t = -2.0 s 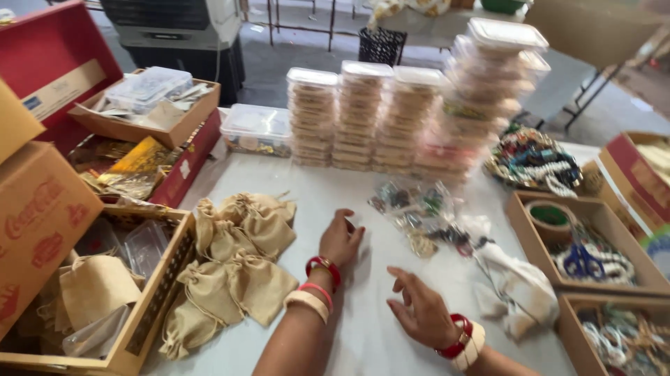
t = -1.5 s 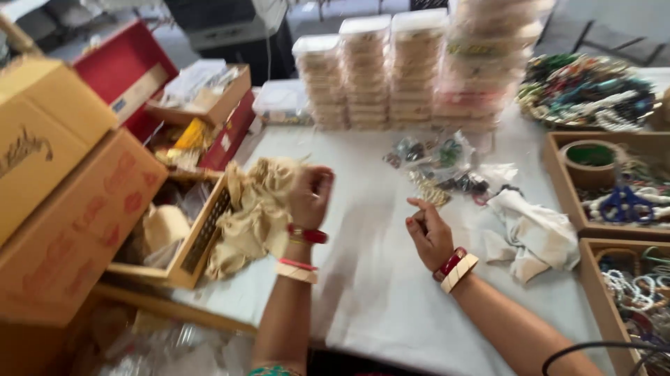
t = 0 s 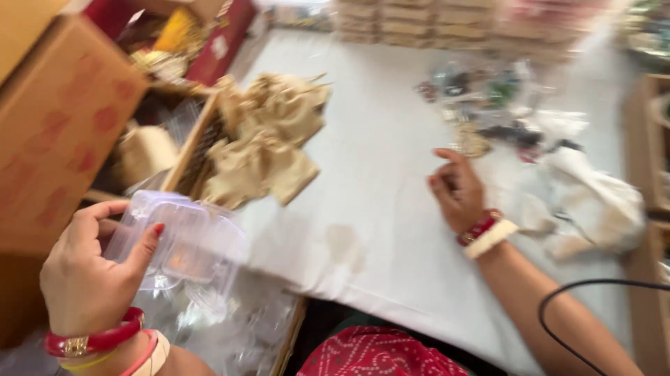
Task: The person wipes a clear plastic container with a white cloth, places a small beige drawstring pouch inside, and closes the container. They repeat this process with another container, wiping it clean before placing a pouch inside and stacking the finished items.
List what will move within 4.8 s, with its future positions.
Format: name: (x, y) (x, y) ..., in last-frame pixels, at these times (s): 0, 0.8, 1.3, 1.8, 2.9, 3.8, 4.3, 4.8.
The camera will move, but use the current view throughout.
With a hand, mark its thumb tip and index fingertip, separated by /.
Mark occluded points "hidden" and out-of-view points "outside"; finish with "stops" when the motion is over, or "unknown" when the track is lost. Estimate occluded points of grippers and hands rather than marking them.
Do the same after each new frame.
clear hinged plastic container: (188, 251) (464, 137) (489, 135) (428, 170) (427, 174) (428, 173) (428, 173) (436, 176)
clear hinged plastic container: (162, 238) (423, 153) (409, 146) (360, 109) stops
white cloth: (581, 204) (581, 204) (581, 204) (581, 204) (514, 181) (513, 186) (524, 184) (531, 190)
left hand: (158, 226)/(122, 209) (424, 168)/(391, 123) (393, 163)/(384, 139) (407, 151)/(392, 129) (422, 201)/(426, 159) (421, 202)/(428, 144) stops
right hand: (431, 177)/(438, 154) (472, 152)/(471, 139) (527, 140)/(500, 137) (451, 173)/(465, 131) (419, 204)/(433, 185) (399, 213)/(420, 185) (410, 207)/(419, 184) (436, 209)/(452, 205)

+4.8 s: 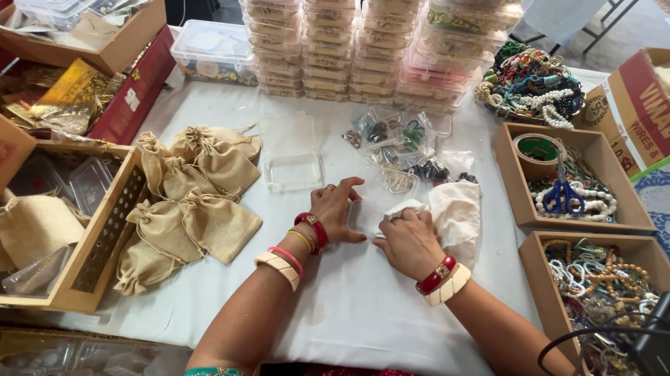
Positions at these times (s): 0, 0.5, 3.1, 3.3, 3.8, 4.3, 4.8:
clear hinged plastic container: (372, 212) (371, 226) (369, 223) (369, 223) (379, 213) (342, 214) (359, 196)
white cloth: (448, 216) (445, 211) (454, 196) (456, 202) (446, 198) (424, 203) (436, 194)
left hand: (362, 240)/(360, 182) (358, 251)/(361, 182) outside (395, 375)/(435, 330) (371, 236)/(363, 225) (317, 184)/(358, 186) (346, 191)/(347, 190)
right hand: (376, 243)/(388, 237) (381, 209)/(385, 194) (375, 214)/(368, 198) (380, 215)/(376, 205) (412, 180)/(408, 178) (342, 221)/(336, 192) (393, 168)/(384, 167)

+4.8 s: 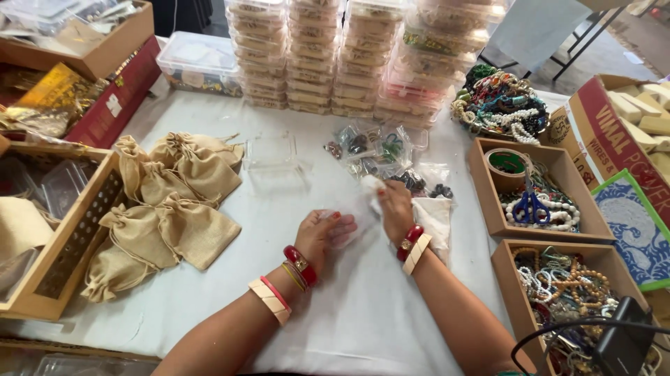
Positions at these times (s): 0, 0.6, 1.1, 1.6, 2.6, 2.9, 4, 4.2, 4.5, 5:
clear hinged plastic container: (348, 219) (339, 211) (344, 238) (375, 243) (347, 224) (345, 215) (346, 224) (345, 218) (343, 227) (349, 232)
white cloth: (424, 217) (409, 211) (414, 228) (430, 219) (429, 226) (428, 225) (419, 235) (423, 237) (446, 241) (468, 231)
left hand: (335, 214)/(336, 213) (339, 233)/(329, 185) (333, 209)/(358, 204) (363, 224)/(379, 250) (330, 210)/(331, 186) (322, 197)/(330, 191) (328, 199)/(335, 193) (328, 201)/(328, 187) (325, 199)/(329, 194) (329, 200)/(331, 194)
right hand: (381, 191)/(373, 189) (411, 190)/(406, 179) (340, 248)/(329, 213) (392, 191)/(378, 193) (356, 224)/(354, 221) (346, 234)/(349, 217) (404, 194)/(415, 206) (389, 219)/(403, 215) (421, 212)/(441, 203) (367, 218)/(368, 198)

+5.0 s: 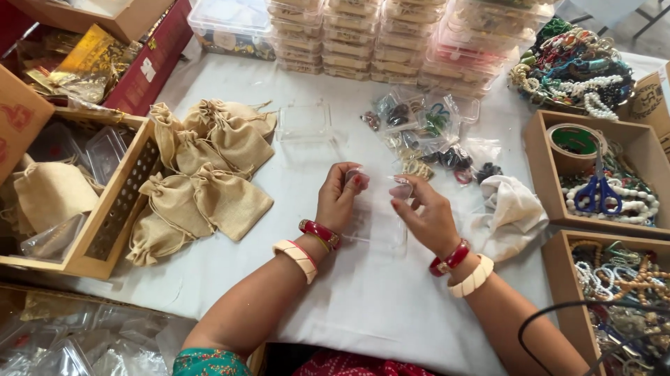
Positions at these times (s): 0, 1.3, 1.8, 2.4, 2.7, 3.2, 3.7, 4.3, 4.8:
clear hinged plastic container: (377, 214) (405, 229) stops
small beige drawstring pouch: (237, 205) (237, 205) (263, 189) (399, 209) (397, 196) (390, 212) (402, 216) (403, 216) (393, 213)
left hand: (359, 176)/(362, 170) (304, 152)/(285, 140) (261, 173)/(260, 151) (391, 206)/(381, 172) (383, 209)/(371, 164) (378, 207)/(379, 180) (391, 215)/(393, 192) (385, 213)/(381, 203) (376, 202)/(372, 193)
right hand: (398, 199)/(401, 177) (389, 236)/(393, 184) (393, 240)/(390, 203) (409, 212)/(417, 190) (408, 197)/(416, 190) (414, 211)/(401, 192) (410, 201)/(414, 188) (420, 200)/(423, 188) (420, 190)/(415, 197)

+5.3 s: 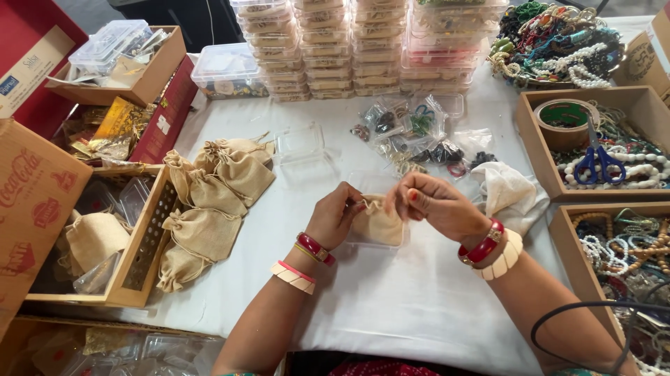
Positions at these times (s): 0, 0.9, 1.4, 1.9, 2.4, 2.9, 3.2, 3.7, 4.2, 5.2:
small beige drawstring pouch: (377, 221) (380, 216) (379, 212) (384, 213) (383, 216) (381, 212) (381, 203) (388, 230) (386, 224) (383, 230)
left hand: (362, 204)/(356, 200) (357, 202)/(365, 197) (353, 195)/(346, 183) (346, 198)/(341, 195) (365, 214)/(356, 181) (372, 210)/(368, 197) (368, 205)/(367, 195) (374, 239)/(376, 220) (371, 222)/(369, 209) (372, 227)/(373, 215)
right hand: (410, 191)/(407, 202) (432, 180)/(439, 151) (399, 199)/(394, 197) (416, 180)/(416, 176) (410, 194)/(401, 192) (391, 220)/(388, 201) (398, 204)/(395, 190) (399, 247)/(395, 221) (392, 223)/(388, 196) (389, 223)/(389, 214)

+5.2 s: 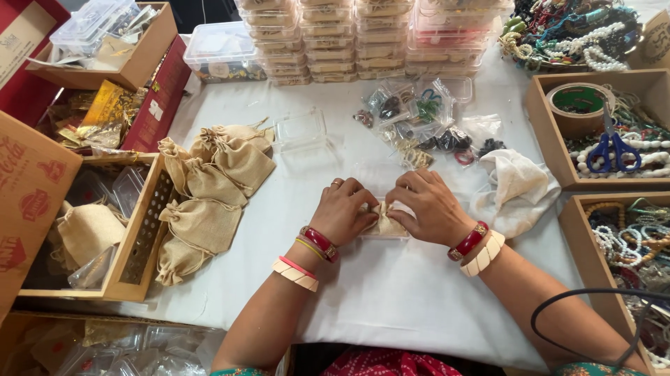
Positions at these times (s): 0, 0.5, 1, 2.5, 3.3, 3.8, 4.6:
clear hinged plastic container: (382, 204) (382, 204) (379, 204) (377, 221) (377, 216) stops
left hand: (373, 218)/(374, 205) (374, 214)/(343, 162) (370, 221)/(333, 156) (362, 246)/(370, 202) (377, 213)/(359, 176) (364, 215)/(346, 176) (365, 218)/(376, 204)
right hand: (390, 214)/(391, 205) (412, 178)/(418, 160) (404, 227)/(401, 150) (395, 239)/(384, 208) (396, 217)/(387, 199) (382, 236)/(388, 233) (392, 219)/(386, 219)

